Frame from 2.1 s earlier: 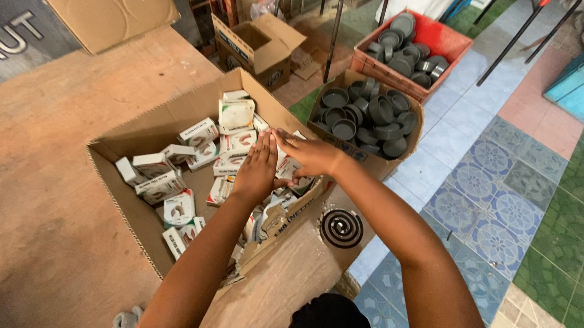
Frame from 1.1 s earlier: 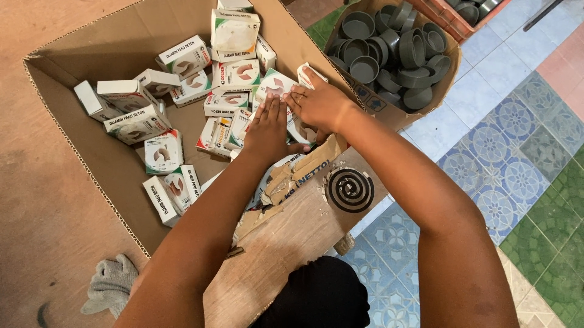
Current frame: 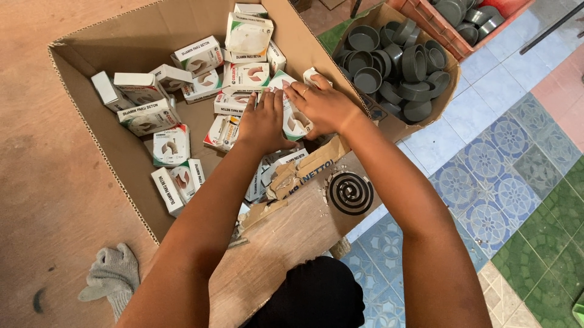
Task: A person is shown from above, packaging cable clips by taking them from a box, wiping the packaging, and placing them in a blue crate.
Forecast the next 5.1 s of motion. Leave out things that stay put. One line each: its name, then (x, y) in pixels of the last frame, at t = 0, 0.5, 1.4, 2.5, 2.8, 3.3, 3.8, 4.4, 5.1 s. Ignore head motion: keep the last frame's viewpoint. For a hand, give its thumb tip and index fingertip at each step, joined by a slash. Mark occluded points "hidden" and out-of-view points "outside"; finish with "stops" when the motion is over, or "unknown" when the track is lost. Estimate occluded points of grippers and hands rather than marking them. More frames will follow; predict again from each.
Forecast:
small white cable clip box: (295, 119) (271, 114) (40, 310) outside outside outside outside outside outside
grey knit glove: (112, 279) (112, 279) (112, 279) (139, 270) (133, 274) (120, 282) (118, 282) (109, 294) (115, 284)
left hand: (298, 149)/(280, 92) (268, 152)/(248, 76) (78, 327)/outside outside/(52, 317) outside/(60, 314) outside/(50, 323) outside/(32, 324) outside outside/(19, 327)
right hand: (308, 138)/(287, 89) (286, 145)/(262, 71) outside (124, 304)/(96, 294) (113, 298)/(90, 306) outside outside/(58, 319) outside outside/(54, 323)

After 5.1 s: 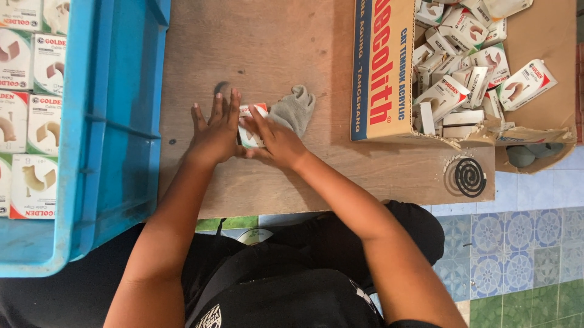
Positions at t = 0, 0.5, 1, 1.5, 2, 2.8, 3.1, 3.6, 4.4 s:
right hand: (244, 156)/(250, 107) (242, 153)/(247, 105) (234, 141)/(249, 94) (231, 152)/(246, 96) (231, 167)/(248, 111) (250, 163)/(257, 105) (267, 170)/(261, 127) (252, 177)/(243, 130) (249, 169)/(251, 118)

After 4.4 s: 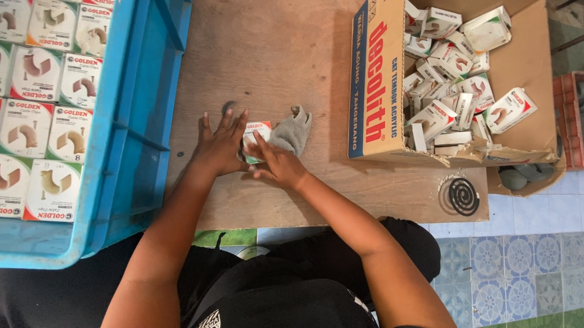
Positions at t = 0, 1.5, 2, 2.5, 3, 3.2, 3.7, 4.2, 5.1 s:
left hand: (254, 170)/(247, 111) (252, 173)/(245, 112) (252, 176)/(244, 115) (254, 167)/(242, 129) (250, 165)/(244, 129) (251, 166)/(242, 131) (245, 163)/(235, 122) (250, 167)/(241, 117) (251, 168)/(244, 122)
right hand: (251, 179)/(255, 133) (249, 160)/(260, 112) (249, 168)/(257, 121) (258, 155)/(254, 138) (243, 178)/(252, 139) (244, 181)/(251, 141) (236, 165)/(247, 127) (244, 155)/(248, 124) (249, 170)/(251, 135)

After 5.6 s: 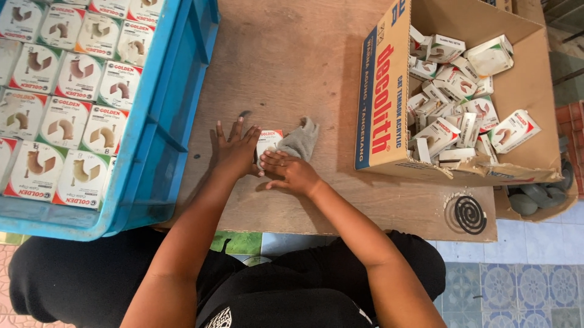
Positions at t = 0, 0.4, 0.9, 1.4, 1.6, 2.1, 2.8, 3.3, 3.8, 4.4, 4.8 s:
small white cable clip box: (269, 149) (269, 149) (269, 149) (269, 147) (270, 149) (271, 148) (273, 152) (263, 133) (268, 137) (265, 147) (264, 148)
grey knit glove: (298, 141) (299, 143) (301, 139) (303, 134) (304, 136) (307, 137) (313, 137) stops
left hand: (263, 175)/(258, 129) (264, 176)/(258, 130) (261, 174)/(255, 128) (261, 175)/(255, 129) (261, 175)/(257, 129) (261, 173)/(258, 128) (262, 173)/(263, 131) (255, 155)/(260, 116) (260, 141)/(258, 128) (252, 159)/(264, 150) (261, 171)/(264, 156)
right hand: (265, 189)/(260, 165) (264, 187)/(260, 164) (259, 168)/(263, 141) (258, 152)/(264, 127) (266, 175)/(265, 144) (269, 174)/(271, 150) (274, 179)/(271, 134) (269, 152)/(268, 117) (273, 136)/(272, 122) (277, 168)/(269, 162) (274, 173)/(269, 169)

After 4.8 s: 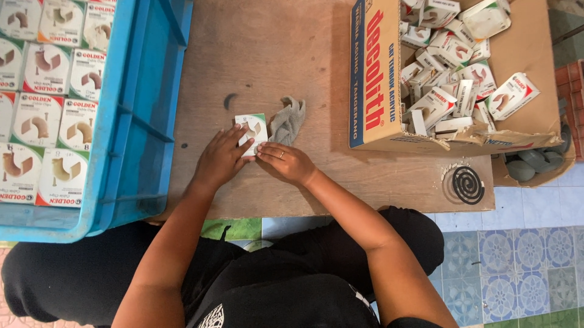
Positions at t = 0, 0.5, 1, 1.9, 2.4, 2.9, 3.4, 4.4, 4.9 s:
grey knit glove: (287, 123) (286, 112) (282, 114) (278, 120) (281, 116) (281, 113) (276, 114) stops
left hand: (251, 158)/(253, 142) (253, 153)/(246, 121) (250, 151)/(242, 118) (242, 146)/(244, 122) (244, 152)/(242, 120) (240, 151)/(226, 99) (241, 152)/(231, 94) (242, 155)/(225, 95) (240, 153)/(222, 97)
right hand: (263, 159)/(258, 155) (247, 143)/(248, 114) (262, 160)/(253, 147) (255, 174)/(248, 161) (250, 162)/(242, 154) (237, 148)/(241, 122) (233, 164)/(239, 120) (238, 151)/(247, 108) (237, 140)/(251, 97)

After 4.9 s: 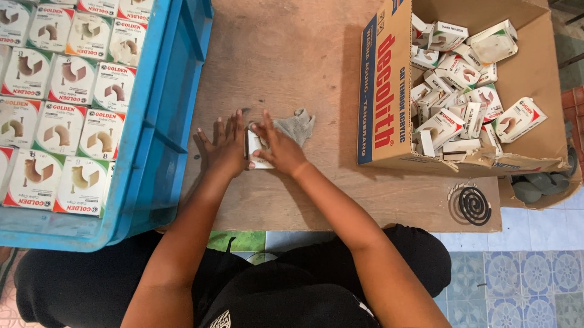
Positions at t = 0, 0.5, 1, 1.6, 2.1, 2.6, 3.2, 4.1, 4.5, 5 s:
left hand: (253, 166)/(238, 111) (250, 164)/(247, 123) stops
right hand: (251, 152)/(266, 112) (253, 167)/(266, 126) (255, 180)/(262, 140) (261, 180)/(265, 144) (254, 182)/(261, 144) (267, 176)/(267, 149) (250, 180)/(260, 138) (261, 176)/(274, 138) (256, 176)/(265, 139) (259, 153)/(272, 110)

